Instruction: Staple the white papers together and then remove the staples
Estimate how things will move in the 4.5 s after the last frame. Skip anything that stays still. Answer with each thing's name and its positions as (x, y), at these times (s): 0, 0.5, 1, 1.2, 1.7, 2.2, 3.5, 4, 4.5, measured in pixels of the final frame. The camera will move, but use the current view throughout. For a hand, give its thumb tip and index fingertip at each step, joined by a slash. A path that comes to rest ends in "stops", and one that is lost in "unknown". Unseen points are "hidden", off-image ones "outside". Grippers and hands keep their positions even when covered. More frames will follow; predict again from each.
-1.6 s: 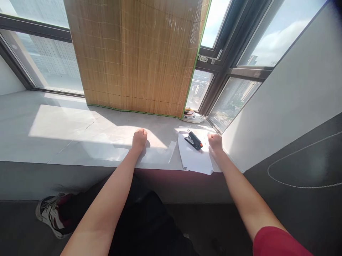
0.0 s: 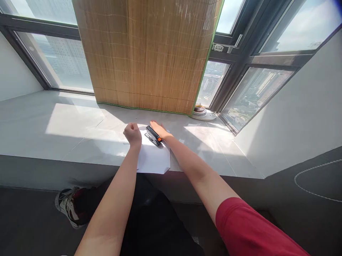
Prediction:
black stapler with orange button: (154, 136) (153, 136) (153, 136) (154, 135) (178, 135) (181, 138) (179, 140) (180, 136) (176, 137)
white papers: (153, 153) (154, 153) (154, 153) (155, 154) (179, 152) (181, 151) (178, 152) stops
left hand: (134, 126)/(135, 130) (134, 126)/(135, 131) (138, 127)/(137, 132) (140, 127)/(140, 133) (163, 137)/(166, 138) (165, 140)/(165, 136) (154, 133)/(158, 131) (156, 128)/(161, 128) (160, 130)/(164, 128)
right hand: (148, 129)/(148, 124) (198, 131)/(199, 136) (175, 130)/(178, 136) (153, 139)/(156, 138) (177, 141)/(183, 141) (184, 142)/(188, 141) (191, 135)/(195, 142) (183, 138)/(181, 134) (181, 142)/(176, 140)

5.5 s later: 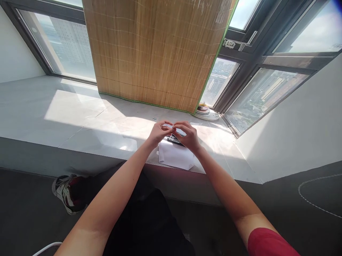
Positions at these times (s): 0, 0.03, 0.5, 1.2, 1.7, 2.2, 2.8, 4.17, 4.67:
black stapler with orange button: (175, 139) (175, 139) (175, 139) (175, 139) (175, 139) (175, 139) (178, 138) (178, 139) (197, 128)
left hand: (178, 129)/(173, 126) (179, 129)/(173, 127) (159, 123)/(158, 122) (154, 121)/(153, 120) (164, 126)/(166, 123) (168, 131)/(168, 133) (167, 135)/(169, 138) (173, 134)/(170, 129) (161, 132)/(160, 132)
right hand: (172, 131)/(171, 131) (173, 131)/(171, 131) (204, 124)/(206, 124) (202, 127)/(203, 129) (190, 129)/(191, 136) (192, 129)/(194, 135) (191, 131)/(194, 136) (176, 142)/(176, 134) (199, 130)/(199, 122)

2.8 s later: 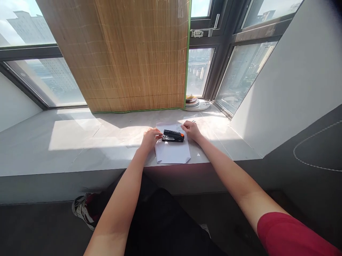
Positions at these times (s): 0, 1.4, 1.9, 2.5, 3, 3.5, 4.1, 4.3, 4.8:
black stapler with orange button: (173, 136) (172, 136) (188, 121) (192, 124) (191, 126) (189, 127) (183, 130) stops
white papers: (173, 146) (173, 146) (174, 144) (182, 144) (177, 144) (176, 143) (173, 151) (175, 153) (179, 157)
left hand: (161, 136)/(163, 137) (165, 133)/(162, 129) (155, 135)/(154, 135) (161, 134)/(160, 135) (157, 131)/(160, 130) (157, 130)/(159, 129) (176, 142)/(176, 134) (180, 147)/(180, 136) (183, 148)/(181, 137)
right hand: (182, 126)/(186, 130) (170, 140)/(168, 133) (189, 122)/(187, 115) (193, 127)/(189, 122) (192, 128)/(187, 123) (189, 130)/(184, 125) (180, 130)/(175, 126) stops

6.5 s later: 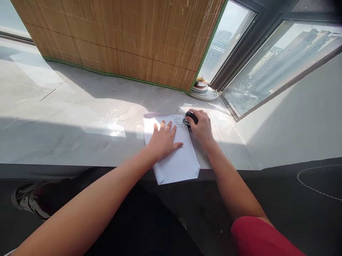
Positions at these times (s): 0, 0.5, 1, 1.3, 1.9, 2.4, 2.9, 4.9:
black stapler with orange button: (191, 118) (181, 117) (166, 128) (166, 128) (182, 126) (195, 130) stops
white papers: (172, 149) (170, 143) (165, 139) (165, 139) (182, 139) (194, 140) stops
left hand: (183, 143)/(178, 127) (161, 122)/(163, 117) (127, 117)/(132, 115) (125, 117)/(130, 115) (128, 118)/(133, 117) (127, 117)/(133, 117) (127, 117)/(133, 116) (62, 111)/(56, 114)
right hand: (189, 118)/(187, 111) (182, 120)/(184, 119) (186, 121)/(189, 130) (201, 123)/(198, 131) (184, 134)/(181, 126) (224, 125)/(219, 132) (213, 120)/(209, 121) unknown

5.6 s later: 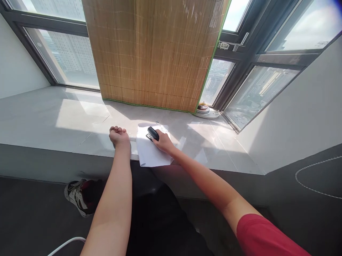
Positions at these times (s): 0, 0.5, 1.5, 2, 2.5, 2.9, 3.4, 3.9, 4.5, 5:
black stapler with orange button: (153, 134) (178, 137) (183, 139) (182, 139) (182, 140) (185, 134) (176, 138) (185, 135) (182, 140) (182, 140)
white papers: (154, 146) (179, 148) (183, 148) stops
left hand: (116, 127)/(113, 129) (136, 122)/(133, 121) (166, 137)/(170, 136) (163, 133)/(168, 132) (162, 132)/(167, 132) (163, 129)/(167, 130) (159, 128)/(167, 128) (155, 125)/(155, 125) (184, 133)/(181, 132) (191, 140)/(184, 140)
right hand: (154, 139)/(152, 134) (178, 141)/(178, 136) (198, 130)/(193, 134) (195, 135)/(195, 141) (189, 135)/(187, 135) (186, 139)/(184, 134) (183, 141)/(174, 140) (185, 139)/(186, 134) (188, 138)/(187, 137) (184, 142)/(184, 141)

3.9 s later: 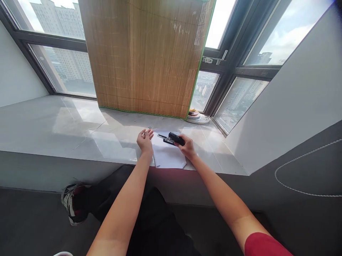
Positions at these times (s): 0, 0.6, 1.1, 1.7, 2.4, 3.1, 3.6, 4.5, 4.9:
left hand: (147, 131)/(147, 130) (171, 138)/(169, 137) (177, 143)/(172, 144) (168, 134)/(166, 139) (150, 128)/(153, 133) (146, 131)/(149, 128) (146, 135)/(149, 134) (160, 139)/(162, 137) (162, 145)/(163, 145)
right hand: (174, 143)/(176, 139) (177, 142)/(176, 141) (173, 146)/(173, 145) (183, 136)/(182, 135) (189, 132)/(189, 132) (191, 137)/(189, 136) (191, 138)/(189, 138) (188, 139)/(186, 139) (174, 146)/(175, 142)

